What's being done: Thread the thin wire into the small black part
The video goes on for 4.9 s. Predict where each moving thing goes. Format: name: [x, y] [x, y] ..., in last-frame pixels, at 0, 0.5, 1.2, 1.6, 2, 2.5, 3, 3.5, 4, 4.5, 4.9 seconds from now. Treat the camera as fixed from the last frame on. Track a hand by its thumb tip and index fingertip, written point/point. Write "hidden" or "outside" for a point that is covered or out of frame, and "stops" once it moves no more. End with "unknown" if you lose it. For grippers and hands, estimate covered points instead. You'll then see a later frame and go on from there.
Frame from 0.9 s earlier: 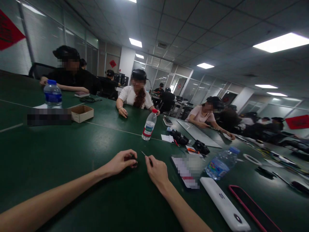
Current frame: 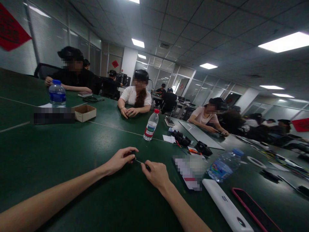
black-handled tool with thin metal wire tip: [145, 166] [149, 160] [147, 164] [147, 164] [147, 164] [147, 164] [146, 165] [145, 165] [145, 165] [144, 167] [144, 168]
left hand: [136, 155]/[139, 151] [137, 158]/[140, 153] [138, 160]/[141, 157] [137, 159]/[139, 156] [136, 157]/[137, 152] [134, 156]/[136, 154] [134, 155]/[137, 152] [135, 153]/[138, 151] [136, 155]/[138, 151] [136, 157]/[136, 155] [137, 159]/[137, 158]
right hand: [143, 164]/[145, 168] [146, 158]/[149, 165] [145, 161]/[148, 166] [145, 161]/[148, 166] [145, 161]/[148, 166] [145, 161]/[148, 168] [143, 163]/[148, 169] [143, 163]/[148, 168] [142, 164]/[148, 168] [142, 164]/[147, 169] [142, 166]/[147, 170]

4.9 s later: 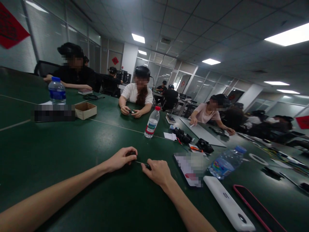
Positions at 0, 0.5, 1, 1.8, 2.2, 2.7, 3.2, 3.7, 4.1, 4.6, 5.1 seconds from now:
small black plastic part: [132, 155] [132, 155] [132, 153] [133, 153] [133, 153] [133, 154] [131, 155] [129, 157] [110, 167] [103, 175] [100, 175]
black-handled tool with thin metal wire tip: [145, 165] [151, 158] [147, 163] [147, 162] [150, 160] [150, 158] [149, 158] [156, 160] [155, 179] [158, 198] [158, 190]
left hand: [138, 156]/[138, 155] [138, 155]/[139, 153] [135, 150]/[139, 147] [137, 153]/[138, 153] [137, 153]/[139, 153] [134, 154]/[138, 149] [133, 154]/[137, 151] [131, 154]/[134, 151] [113, 163]/[118, 160] [107, 170]/[111, 166] [105, 169]/[110, 162]
right hand: [143, 163]/[149, 167] [147, 157]/[150, 163] [144, 161]/[149, 166] [145, 159]/[149, 166] [146, 157]/[150, 164] [150, 157]/[150, 157] [148, 159]/[150, 158] [152, 161]/[154, 160] [158, 183]/[157, 177] [160, 204]/[159, 196] [157, 194]/[159, 192]

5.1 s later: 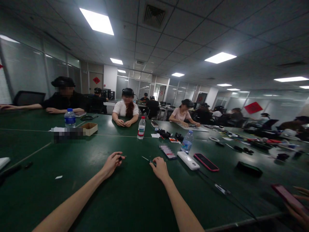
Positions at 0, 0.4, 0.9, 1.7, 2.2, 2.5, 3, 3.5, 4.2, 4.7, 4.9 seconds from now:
small black plastic part: [119, 160] [120, 161] [121, 161] [122, 159] [129, 151] [131, 151] [129, 151] [130, 151] [131, 152] [132, 149] [132, 148]
black-handled tool with thin metal wire tip: [152, 162] [148, 162] [148, 163] [148, 161] [147, 158] [146, 151] [144, 148] [144, 148] [144, 153] stops
left hand: [121, 155]/[122, 153] [122, 156]/[123, 154] [123, 156]/[123, 155] [124, 155]/[124, 156] [134, 148]/[132, 149] [133, 150]/[133, 150] [132, 148]/[131, 147] unknown
right hand: [151, 163]/[152, 163] [148, 163]/[151, 163] [148, 162]/[152, 164] [148, 160]/[152, 164] [148, 160]/[150, 159] [147, 153]/[147, 152] [145, 150]/[144, 148] [145, 150]/[144, 148] [143, 154]/[143, 152] stops

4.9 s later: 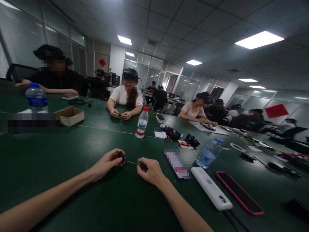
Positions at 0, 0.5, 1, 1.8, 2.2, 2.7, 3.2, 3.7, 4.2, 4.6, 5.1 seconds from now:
left hand: [123, 158]/[125, 154] [123, 158]/[127, 155] [124, 160]/[127, 159] [124, 162]/[127, 160] [124, 161]/[127, 159] [124, 163]/[127, 161] [124, 162]/[126, 162] [123, 157]/[125, 156] [123, 157]/[126, 157] [123, 159]/[126, 159] [124, 159]/[126, 159]
right hand: [139, 167]/[138, 164] [137, 167]/[137, 164] [135, 168]/[136, 167] [133, 169]/[137, 169] [134, 168]/[137, 168] [133, 170]/[137, 170] [137, 163]/[138, 165] [134, 167]/[137, 169] [134, 166]/[137, 168] [134, 166]/[137, 168] [137, 160]/[138, 164]

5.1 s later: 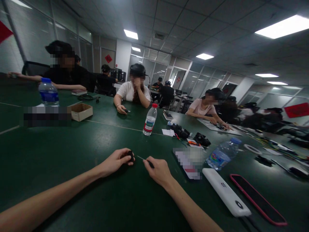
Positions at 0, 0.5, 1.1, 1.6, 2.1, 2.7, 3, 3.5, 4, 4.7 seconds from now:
black-handled tool with thin metal wire tip: [147, 162] [146, 164] [151, 159] [147, 161] [145, 160] [145, 162] [143, 163] [141, 166] stops
left hand: [133, 157]/[135, 157] [132, 155]/[135, 154] [134, 159]/[136, 160] [130, 151]/[134, 148] [129, 150]/[133, 150] [130, 149]/[133, 152] [130, 149]/[132, 153] [131, 152]/[131, 159] [133, 154]/[131, 160] [135, 158]/[133, 161]
right hand: [147, 159]/[147, 162] [143, 164]/[146, 167] [149, 156]/[149, 161] [146, 161]/[145, 162] [145, 163]/[142, 157] [144, 164]/[143, 158] [142, 165]/[141, 161] [141, 169]/[140, 164] stops

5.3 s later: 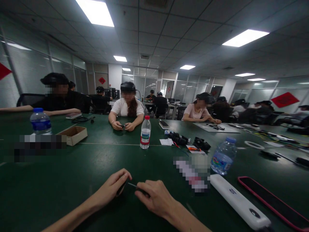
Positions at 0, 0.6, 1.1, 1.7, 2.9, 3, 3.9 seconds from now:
small black plastic part: [121, 188] [120, 180] [120, 180] [121, 180] [121, 182] stops
left hand: [128, 174]/[131, 180] [124, 167]/[127, 174] [124, 167]/[127, 175] [124, 167]/[127, 173] [124, 168]/[126, 175] [125, 169]/[126, 176] [129, 171]/[128, 179]

